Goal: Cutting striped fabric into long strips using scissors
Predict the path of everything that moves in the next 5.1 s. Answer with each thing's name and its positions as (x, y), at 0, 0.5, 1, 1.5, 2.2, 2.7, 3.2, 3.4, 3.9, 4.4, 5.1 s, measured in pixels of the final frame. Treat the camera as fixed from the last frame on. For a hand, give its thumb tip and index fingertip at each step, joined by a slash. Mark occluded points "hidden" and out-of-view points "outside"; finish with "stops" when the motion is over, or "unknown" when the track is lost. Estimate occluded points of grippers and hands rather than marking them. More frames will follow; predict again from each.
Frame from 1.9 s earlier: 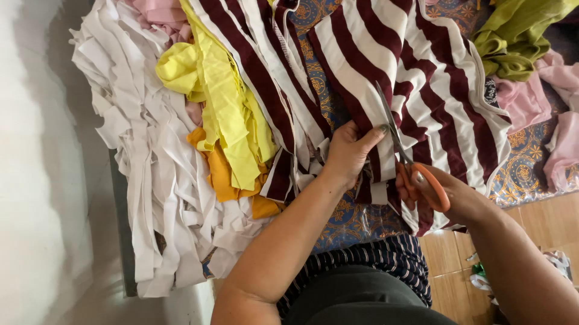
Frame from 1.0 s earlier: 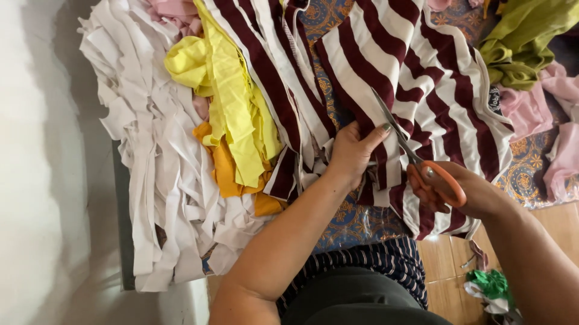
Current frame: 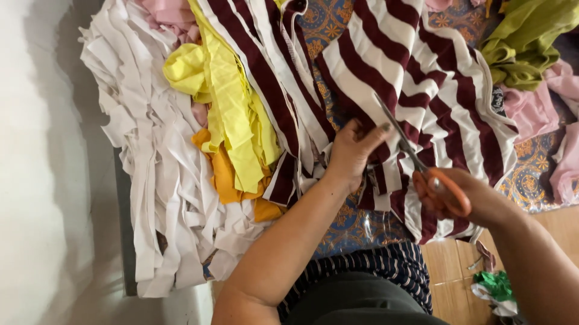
orange-handled scissors: (421, 166) (418, 168) (417, 173) (422, 159) (420, 155) (417, 155) (413, 155) (411, 155) (414, 158) (414, 149) (418, 147)
maroon and white striped shirt: (425, 107) (423, 107) (424, 108) (423, 108) (420, 105) (415, 106) (415, 107) (414, 107) (416, 108) (416, 110) (411, 111)
left hand: (387, 129)/(357, 125) (389, 140)/(386, 128) (388, 133)/(360, 122) (387, 135)/(384, 130) (383, 127)/(382, 130) (382, 131)/(382, 130) (378, 131)/(380, 121) (379, 131)/(380, 121) (379, 131)/(377, 122) (386, 136)/(383, 132) (371, 122)/(372, 126)
right hand: (427, 184)/(419, 193) (433, 187)/(409, 194) (428, 188)/(413, 193) (437, 177)/(422, 189) (434, 164)/(434, 190) (431, 171)/(422, 185) (425, 166)/(415, 184) (423, 170)/(410, 181) (422, 172)/(417, 186) (427, 158)/(426, 184) (439, 166)/(426, 178)

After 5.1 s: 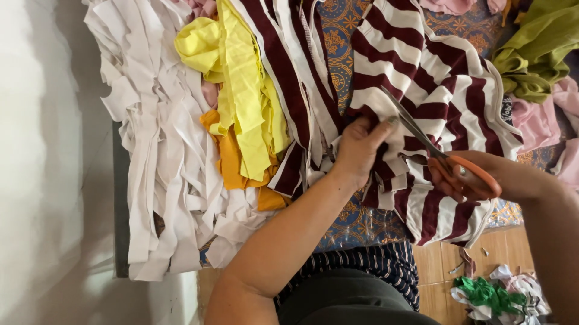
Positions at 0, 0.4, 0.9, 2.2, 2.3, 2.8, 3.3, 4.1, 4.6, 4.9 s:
orange-handled scissors: (435, 153) (435, 146) (437, 149) (410, 194) (412, 195) (415, 181) (416, 176) (422, 171) stops
maroon and white striped shirt: (434, 117) (430, 117) (431, 116) (452, 142) (453, 142) (455, 140) (454, 141) (460, 144) stops
left hand: (393, 124)/(390, 128) (398, 135)/(399, 129) (397, 137)/(399, 131) (411, 127)/(372, 105) (399, 134)/(394, 111) (401, 128)/(400, 103) (406, 132)/(404, 101) (416, 136)/(418, 107) (412, 134)/(412, 102) (414, 135)/(414, 102)
right hand: (458, 175)/(439, 186) (457, 161)/(434, 174) (462, 169)/(450, 178) (416, 214)/(397, 216) (418, 212)/(396, 216) (432, 202)/(396, 202) (427, 197)/(403, 203) (430, 191)/(412, 200) (434, 191)/(406, 198) (430, 194)/(407, 199)

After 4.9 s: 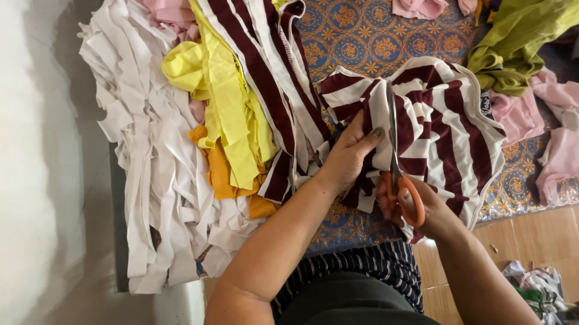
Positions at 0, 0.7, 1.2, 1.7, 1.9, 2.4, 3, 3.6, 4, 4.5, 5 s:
orange-handled scissors: (395, 171) (391, 174) (388, 173) (388, 171) (389, 168) (393, 166) (391, 178) (388, 158) (392, 155) stops
maroon and white striped shirt: (430, 140) (423, 139) (420, 139) (420, 137) (420, 139) (418, 138) (419, 138) (426, 138) stops
left hand: (384, 134)/(383, 104) (365, 128)/(364, 100) (368, 131)/(364, 102) (370, 131)/(368, 101) (377, 136)/(374, 104) (374, 136)/(375, 107) (348, 113)/(350, 112) (368, 120)/(372, 119) (375, 124)/(378, 125) (382, 131)/(383, 134) (383, 135)/(384, 136)
right hand: (402, 188)/(385, 195) (388, 193)/(375, 189) (391, 191)/(378, 196) (389, 186)/(377, 192) (387, 184)/(376, 187) (395, 176)/(389, 191) (401, 200)/(383, 196) (393, 174)/(386, 185) (396, 171)/(390, 180) (405, 176)/(387, 181) (406, 180)/(380, 176)

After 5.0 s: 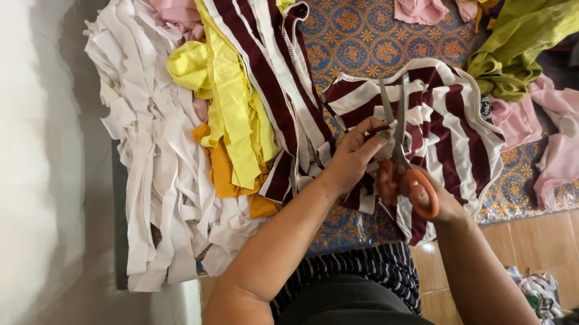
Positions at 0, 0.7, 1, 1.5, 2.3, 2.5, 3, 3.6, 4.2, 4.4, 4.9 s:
orange-handled scissors: (399, 159) (420, 97) (443, 43) (466, 34) (509, 41) (505, 40) (503, 37) (455, 123) (465, 58) (468, 55) (455, 57)
maroon and white striped shirt: (432, 140) (432, 151) (407, 120) (411, 126) (422, 105) (422, 108) (419, 106) (411, 106) (410, 116) (413, 115) (411, 119)
maroon and white fabric strip: (369, 176) (387, 168) (364, 300) (342, 175) (348, 122) stops
left hand: (388, 139)/(389, 140) (386, 135)/(383, 130) (280, 185)/(244, 154) outside outside (436, 60)/(437, 17) (411, 23)/outside (409, 26)/outside (398, 19)/outside (387, 7)/outside (401, 85)/(410, 73)
right hand: (411, 185)/(385, 181) (420, 109)/(413, 101) (430, 44)/(440, 36) (443, 43)/(455, 40) (481, 41)/(489, 44) (477, 42)/(489, 42) (471, 43)/(485, 42) (439, 133)/(433, 125) (446, 76)/(448, 68) (444, 75)/(450, 66) (434, 73)/(443, 67)

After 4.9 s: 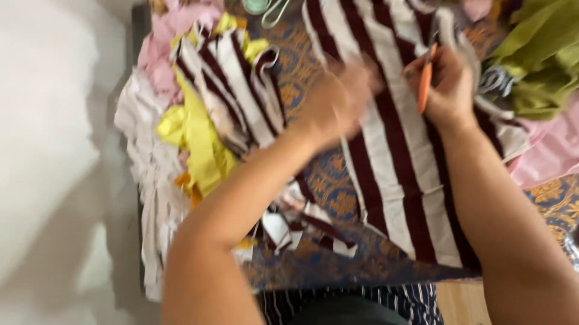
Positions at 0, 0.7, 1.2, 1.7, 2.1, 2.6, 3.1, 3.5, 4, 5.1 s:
orange-handled scissors: (432, 52) (420, 66) (465, 140) (452, 235) (467, 235) outside (430, 300) (430, 300) (442, 310) (434, 294)
maroon and white striped shirt: (403, 126) (397, 139) (418, 145) (450, 157) (450, 157) (471, 187) (474, 189) (472, 188) (484, 186) (470, 183)
maroon and white fabric strip: (249, 153) (251, 168) (282, 139) stops
left hand: (362, 98)/(370, 85) (308, 234)/(296, 219) (380, 218)/(385, 213) (396, 181)/(417, 159) (403, 176)/(401, 140) (422, 248)/(429, 247) (418, 251)/(433, 254) (420, 251)/(433, 254) (422, 267)/(403, 221) (414, 258)/(428, 238)
right hand: (413, 75)/(420, 67) (405, 73)/(415, 73) (457, 168)/(456, 164) (436, 255)/(434, 236) (461, 251)/(449, 241) outside (433, 316)/outside outside outside (448, 316)/(416, 316)

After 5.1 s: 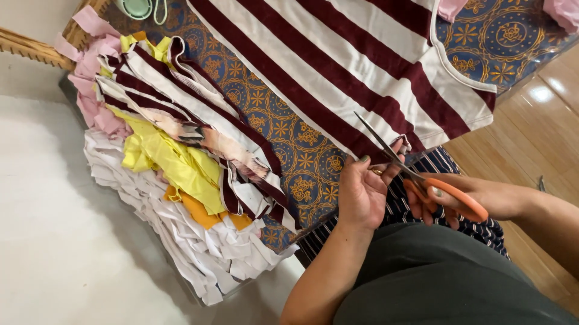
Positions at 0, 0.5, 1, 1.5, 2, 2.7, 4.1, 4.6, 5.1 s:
orange-handled scissors: (416, 177) (415, 175) (403, 167) (404, 170) (401, 167) (394, 162) (387, 154) (392, 147) (385, 142)
maroon and white striped shirt: (357, 68) (359, 71) (357, 72) (354, 68) (353, 68) (354, 66) (352, 54) (353, 58) (346, 61)
left hand: (367, 163)/(373, 137) (369, 163)/(370, 149) (373, 166)/(378, 140) (357, 141)/(316, 128) (358, 151)/(339, 123) (357, 151)/(339, 125) (332, 127)/(329, 113) (343, 132)/(337, 127) (343, 132)/(339, 113)
right hand: (432, 189)/(417, 205) (426, 194)/(422, 204) (412, 187)/(416, 197) (409, 193)/(408, 195) (411, 183)/(406, 194) (401, 179)/(408, 192) (393, 171)/(400, 187) (399, 171)/(407, 180) (390, 159)/(402, 174)

